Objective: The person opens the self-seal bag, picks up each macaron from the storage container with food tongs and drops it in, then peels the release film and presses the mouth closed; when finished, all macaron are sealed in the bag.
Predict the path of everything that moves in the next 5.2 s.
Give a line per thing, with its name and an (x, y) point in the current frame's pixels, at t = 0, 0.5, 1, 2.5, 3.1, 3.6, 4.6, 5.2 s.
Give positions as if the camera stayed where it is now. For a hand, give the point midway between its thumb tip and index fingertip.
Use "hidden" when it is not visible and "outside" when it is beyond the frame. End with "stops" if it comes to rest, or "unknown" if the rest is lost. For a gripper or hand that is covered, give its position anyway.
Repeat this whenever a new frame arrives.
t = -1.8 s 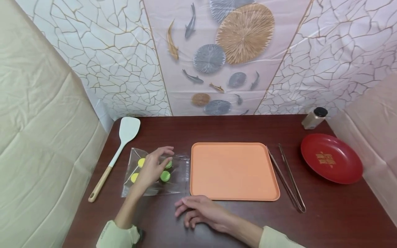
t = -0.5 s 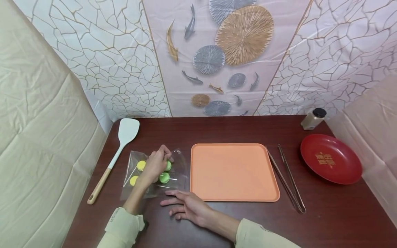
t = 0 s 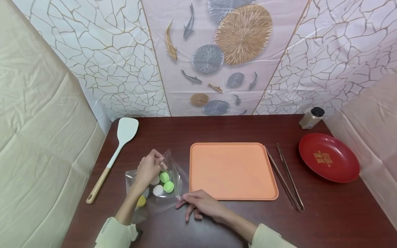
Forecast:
clear self-seal bag of macarons: (156, 189) (175, 203) (197, 217) (207, 216) stops
left hand: (167, 158) (169, 172) (180, 189) (184, 196) (184, 190) (190, 206) (187, 213) (199, 200)
right hand: (183, 199) (207, 203) (232, 203) (248, 204) (245, 202) (245, 201) (250, 195) (253, 201)

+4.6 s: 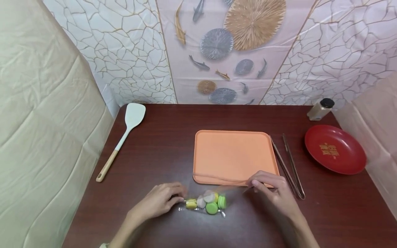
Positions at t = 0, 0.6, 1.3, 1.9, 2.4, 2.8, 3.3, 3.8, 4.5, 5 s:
clear self-seal bag of macarons: (209, 197) (210, 197) (204, 201) (204, 202) (203, 202) (202, 201) (202, 201) (201, 197) (202, 194) (202, 193)
thin release film strip: hidden hidden hidden hidden hidden hidden hidden (197, 169) (224, 163) (243, 160)
left hand: (191, 197) (203, 184) (201, 178) (196, 181) (195, 183) (194, 182) (193, 184) (194, 178) (186, 179) (185, 179)
right hand: (254, 183) (256, 188) (204, 179) (201, 174) (196, 176) (195, 176) (194, 175) (199, 167) (244, 151) (268, 147)

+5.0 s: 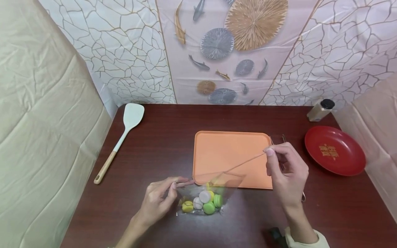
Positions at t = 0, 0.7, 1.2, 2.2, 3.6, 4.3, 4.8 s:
thin release film strip: (244, 163) (268, 162) (282, 164) hidden (282, 175) (282, 168) (282, 168)
right hand: (270, 149) (304, 148) (325, 151) (311, 179) (283, 151) (250, 161) (230, 175)

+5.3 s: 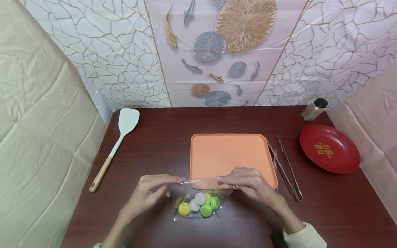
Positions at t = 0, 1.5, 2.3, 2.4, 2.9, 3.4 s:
clear self-seal bag of macarons: (199, 200) (198, 200) (198, 201) (198, 201) (193, 203) (174, 188)
left hand: (180, 180) (191, 179) (187, 184) (186, 184) (179, 186) (151, 171)
right hand: (228, 180) (205, 178) (214, 180) (219, 179) (224, 182) (200, 163)

